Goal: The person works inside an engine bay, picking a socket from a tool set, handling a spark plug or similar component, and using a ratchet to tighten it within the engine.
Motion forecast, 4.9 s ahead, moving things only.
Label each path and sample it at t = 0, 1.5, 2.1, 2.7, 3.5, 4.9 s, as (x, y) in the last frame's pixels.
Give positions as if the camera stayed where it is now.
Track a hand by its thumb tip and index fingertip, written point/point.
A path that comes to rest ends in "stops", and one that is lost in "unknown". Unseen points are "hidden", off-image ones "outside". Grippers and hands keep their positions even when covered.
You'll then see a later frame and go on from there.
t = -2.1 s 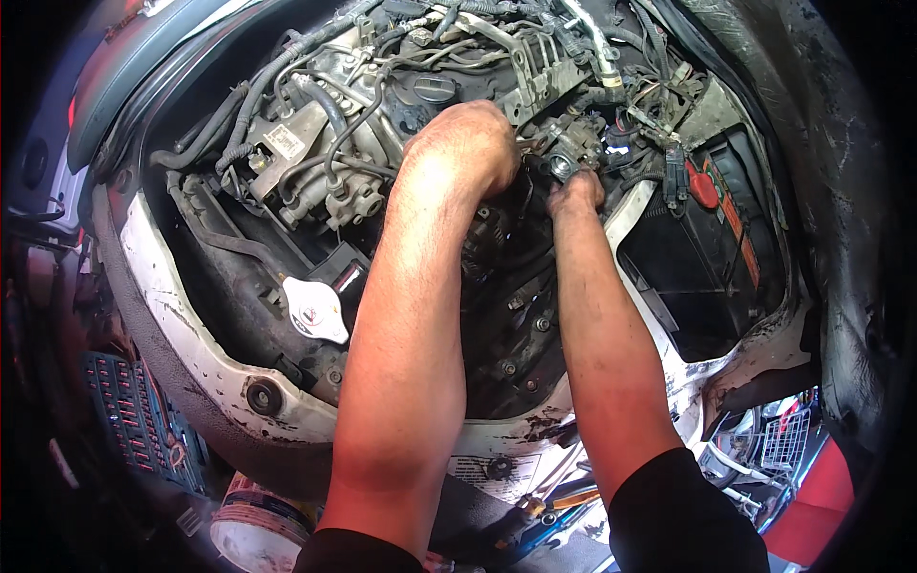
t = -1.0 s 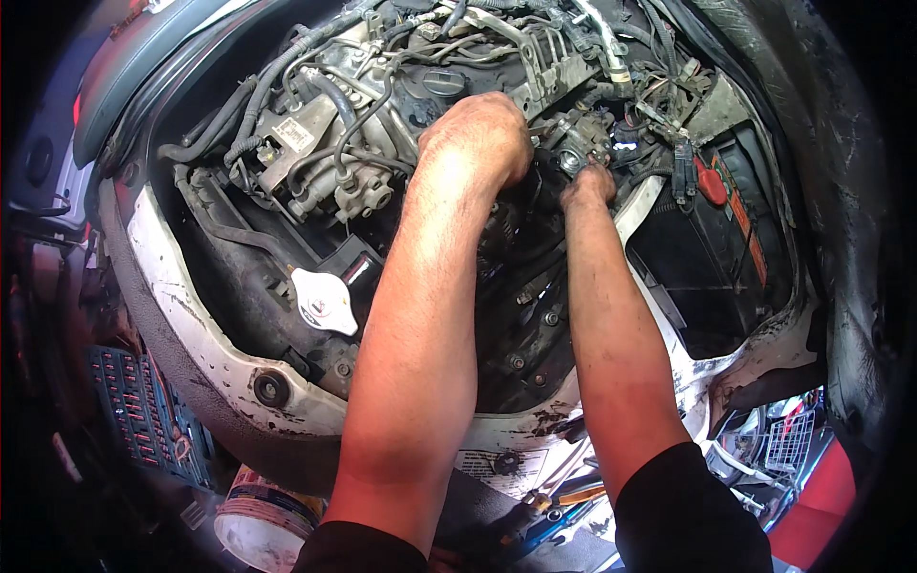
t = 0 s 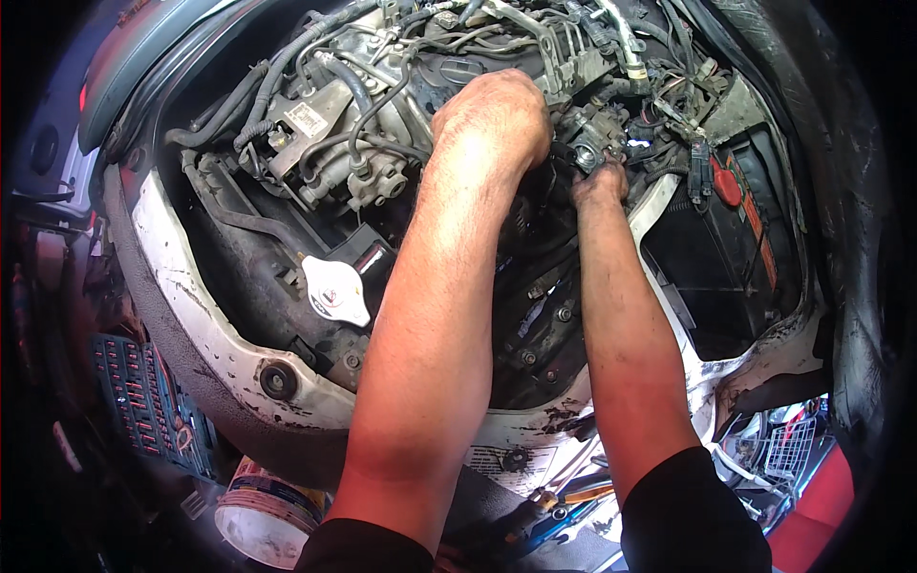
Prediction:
left hand: (515, 144)/(516, 119) (539, 147)/(533, 115) (544, 148)/(541, 113) (546, 153)/(538, 116) (553, 146)/(548, 115) (566, 142)/(556, 105)
right hand: (604, 150)/(608, 150) (618, 153)/(622, 149) (619, 156)/(622, 149) (623, 155)/(628, 151) stops

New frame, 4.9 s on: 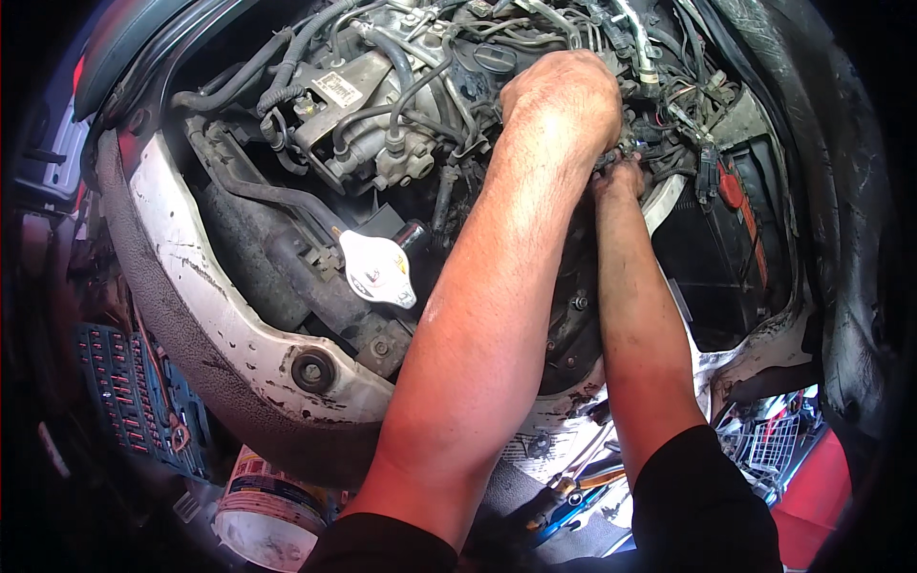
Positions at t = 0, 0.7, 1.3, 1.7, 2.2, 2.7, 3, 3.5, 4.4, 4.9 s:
left hand: (593, 137)/(582, 101) (593, 134)/(582, 96) (597, 137)/(585, 97) (596, 133)/(586, 96) (601, 131)/(592, 93) (603, 131)/(593, 93) (603, 131)/(592, 94) (605, 131)/(593, 93) (608, 124)/(598, 85) (605, 97)/(604, 90)

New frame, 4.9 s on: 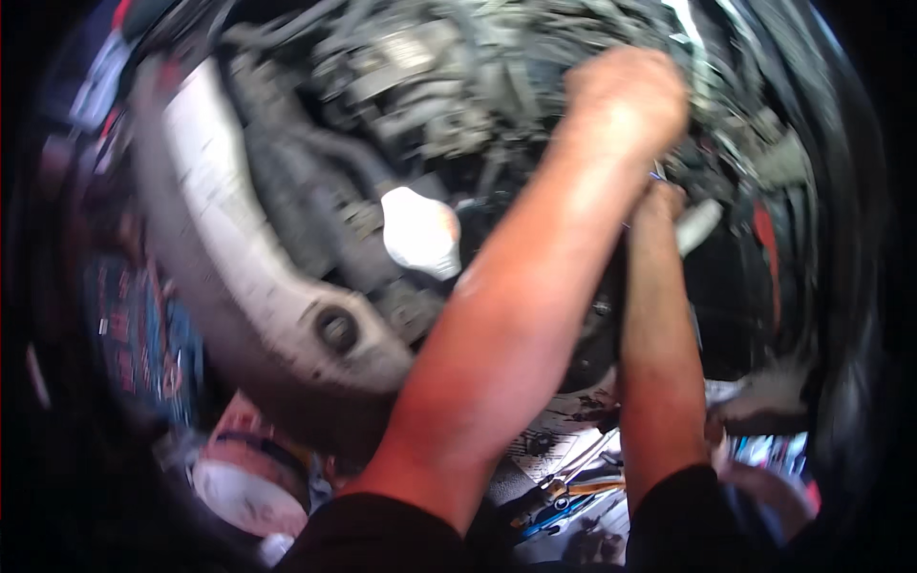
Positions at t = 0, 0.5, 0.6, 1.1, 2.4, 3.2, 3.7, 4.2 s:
left hand: (660, 111)/(659, 104) (663, 92)/(660, 77) (664, 95)/(659, 80) (670, 108)/(658, 96) (639, 194)/(630, 197) (657, 190)/(648, 180) (642, 199)/(638, 202) (648, 198)/(641, 202)
right hand: (657, 173)/(654, 171) (667, 196)/(657, 147) (424, 448)/(368, 402) (445, 144)/(397, 50) (691, 129)/(670, 130) (702, 122)/(680, 128) (695, 127)/(674, 134) (697, 139)/(668, 142)

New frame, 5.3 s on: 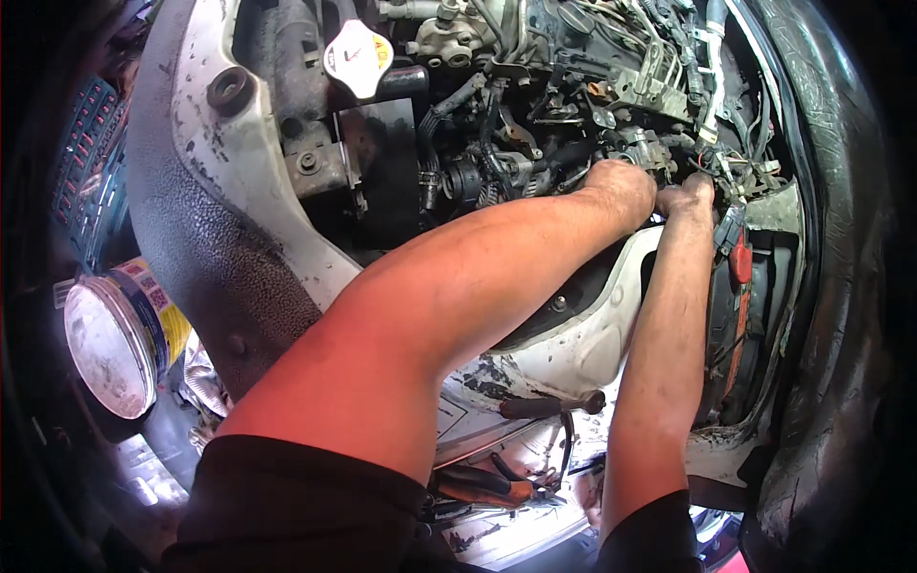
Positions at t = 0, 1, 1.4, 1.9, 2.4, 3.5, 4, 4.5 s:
silver combination wrench: hidden (637, 186) (645, 194) (647, 182) (639, 187) hidden hidden (511, 464)
left hand: (638, 206)/(627, 204) (612, 210)/(607, 210) (621, 204)/(616, 201) (616, 206)/(611, 206) (606, 213)/(604, 209) (596, 216)/(590, 215) (487, 363)/(507, 347) (453, 495)/(484, 466)

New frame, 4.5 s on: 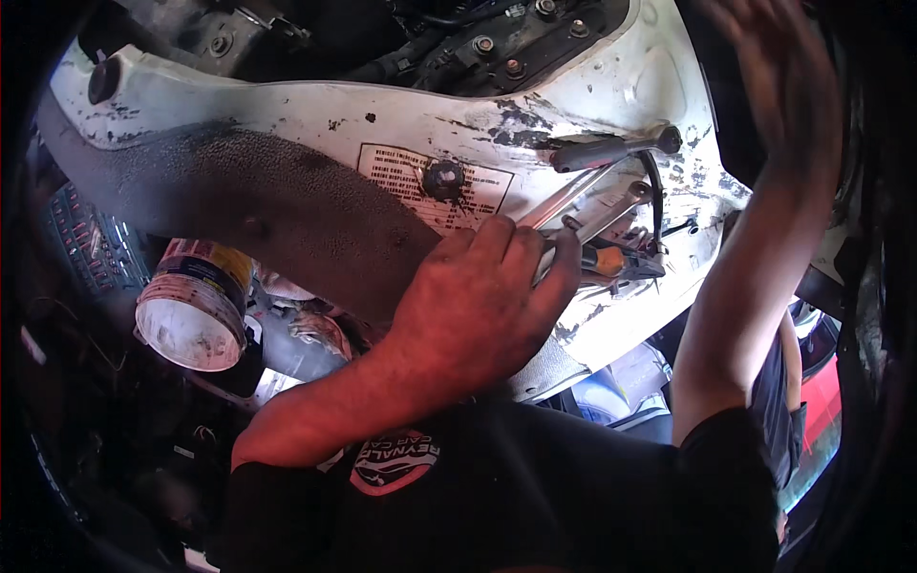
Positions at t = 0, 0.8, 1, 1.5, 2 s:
silver combination wrench: (590, 229) (569, 213) stops
left hand: (535, 281)/(559, 238) (365, 298)/(360, 277) (347, 315)/(336, 301) (471, 398)/(478, 383) (410, 350)/(392, 339)

